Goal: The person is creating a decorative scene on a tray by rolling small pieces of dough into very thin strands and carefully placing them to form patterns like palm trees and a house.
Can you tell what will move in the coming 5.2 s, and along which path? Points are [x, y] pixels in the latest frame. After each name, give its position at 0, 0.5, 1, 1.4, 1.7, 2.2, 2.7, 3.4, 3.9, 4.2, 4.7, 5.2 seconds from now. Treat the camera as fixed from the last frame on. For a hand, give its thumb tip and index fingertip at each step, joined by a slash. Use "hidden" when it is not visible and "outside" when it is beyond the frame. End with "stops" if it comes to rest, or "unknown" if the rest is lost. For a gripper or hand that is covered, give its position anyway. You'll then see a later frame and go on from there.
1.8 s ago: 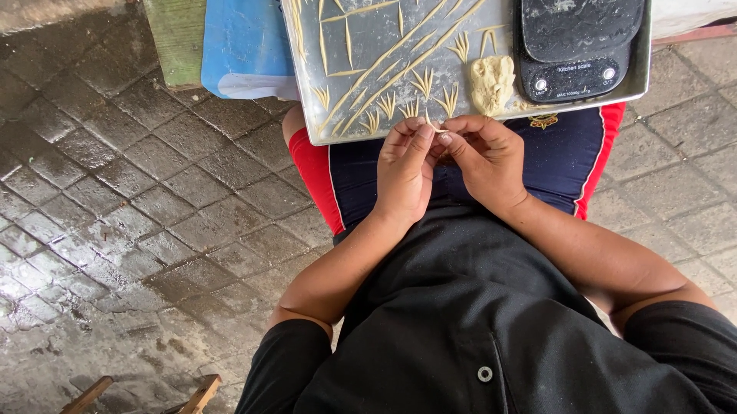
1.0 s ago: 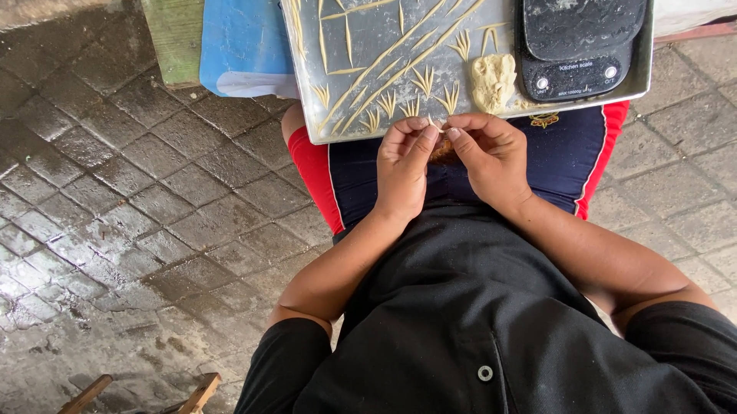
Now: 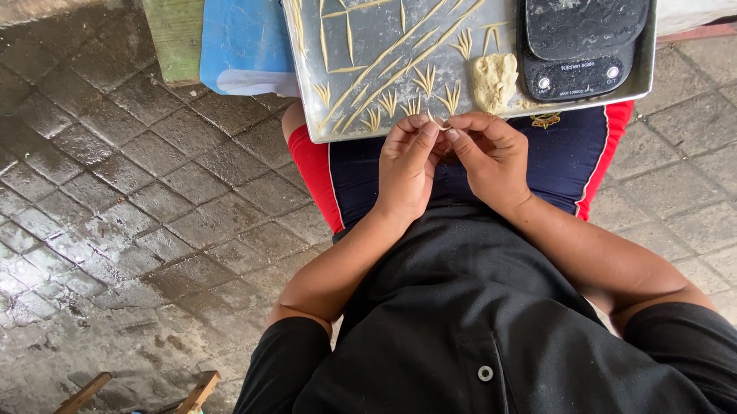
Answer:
right hand: [451, 130]/[453, 121] [449, 132]/[451, 120] [448, 131]/[445, 120] [449, 130]/[454, 117] [451, 134]/[463, 113] [449, 134]/[455, 126] [451, 131]/[452, 126] [463, 127]/[462, 114] [450, 130]/[455, 122] [453, 129]/[457, 124] [450, 130]/[453, 124] [455, 132]/[464, 110]

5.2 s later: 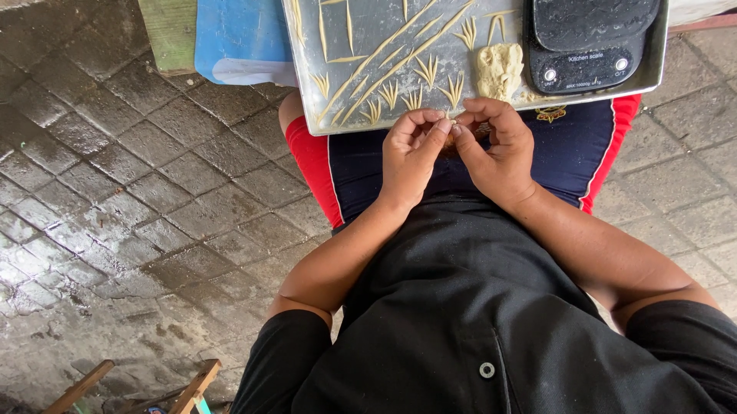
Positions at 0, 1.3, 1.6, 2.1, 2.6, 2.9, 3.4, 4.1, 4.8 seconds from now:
right hand: [458, 126]/[468, 104] [453, 126]/[457, 109] [449, 127]/[449, 115] [447, 129]/[451, 116] [443, 130]/[449, 116] [448, 126]/[451, 114] [444, 131]/[447, 118] [437, 139]/[448, 129] [442, 134]/[461, 133]

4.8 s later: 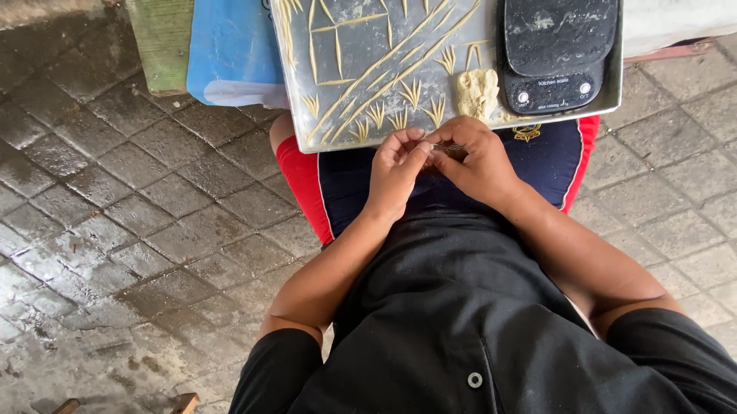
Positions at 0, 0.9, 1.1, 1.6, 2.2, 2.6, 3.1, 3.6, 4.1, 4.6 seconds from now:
small thin dough strand: [431, 147] [478, 26] [479, 31] stops
left hand: [429, 145]/[424, 136] [426, 153]/[431, 149] [425, 153]/[431, 149] [425, 148]/[429, 147] [424, 146]/[429, 145] [424, 145]/[429, 144] [436, 144]/[434, 155] [457, 55]/[462, 32] [458, 48]/[462, 35] [458, 48]/[459, 49]
right hand: [427, 152]/[444, 150] [485, 25]/[481, 18] [486, 32]/[485, 16] [490, 22]/[481, 17] [482, 26]/[479, 25] [478, 28]/[475, 30] [510, 11]/[490, 18] [501, 28]/[488, 35] [494, 29]/[492, 35] [490, 33]/[487, 38]

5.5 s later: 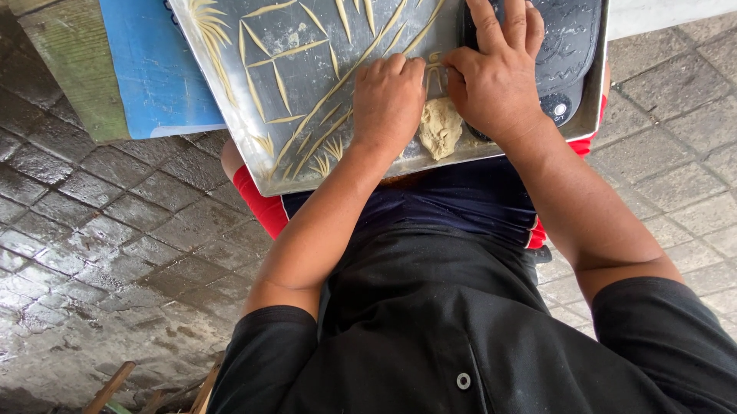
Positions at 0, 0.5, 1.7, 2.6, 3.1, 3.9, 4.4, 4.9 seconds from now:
left hand: [419, 80]/[420, 64] [415, 89]/[418, 68] [413, 90]/[424, 79] [421, 81]/[433, 64] [402, 94]/[410, 76] [404, 188]/[411, 178] [395, 209]/[400, 193] [394, 205]/[393, 184]
right hand: [456, 60]/[451, 67] [454, 65]/[450, 67] [444, 46]/[438, 49] [480, 36]/[478, 29] [472, 88]/[470, 81] [433, 146]/[448, 110] [440, 146]/[443, 136] [445, 137]/[443, 135]

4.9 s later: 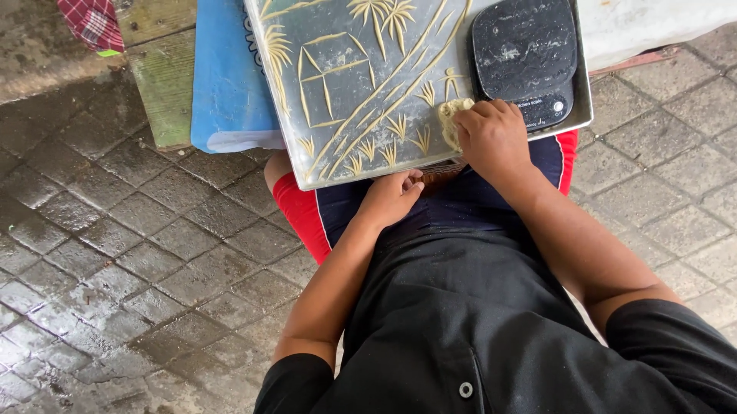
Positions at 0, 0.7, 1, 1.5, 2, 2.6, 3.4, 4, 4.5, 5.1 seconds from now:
left hand: [421, 185]/[418, 174] [429, 179]/[423, 169] [428, 180]/[422, 170] [422, 185]/[420, 174] [444, 102]/[448, 93] [443, 95]/[448, 68] [441, 90]/[446, 66] stops
right hand: [463, 126]/[461, 125] [458, 134]/[460, 119] [457, 131]/[458, 120] [465, 129]/[457, 125] [468, 62]/[465, 64] stops

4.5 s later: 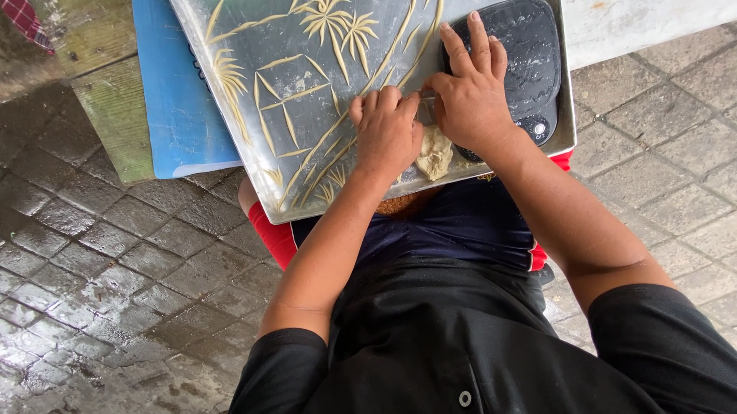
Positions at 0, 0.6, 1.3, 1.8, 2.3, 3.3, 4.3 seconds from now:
left hand: [409, 123]/[417, 100] [411, 120]/[419, 96] [408, 236]/[425, 231] [397, 219]/[401, 204] [395, 223]/[399, 210] [412, 249]/[413, 229] [408, 273]/[409, 273]
right hand: [433, 90]/[430, 89] [438, 90]/[431, 90] [441, 169]/[440, 152] [443, 161]/[439, 154] [447, 158]/[443, 151] [430, 225]/[439, 224] [397, 302]/[404, 288]

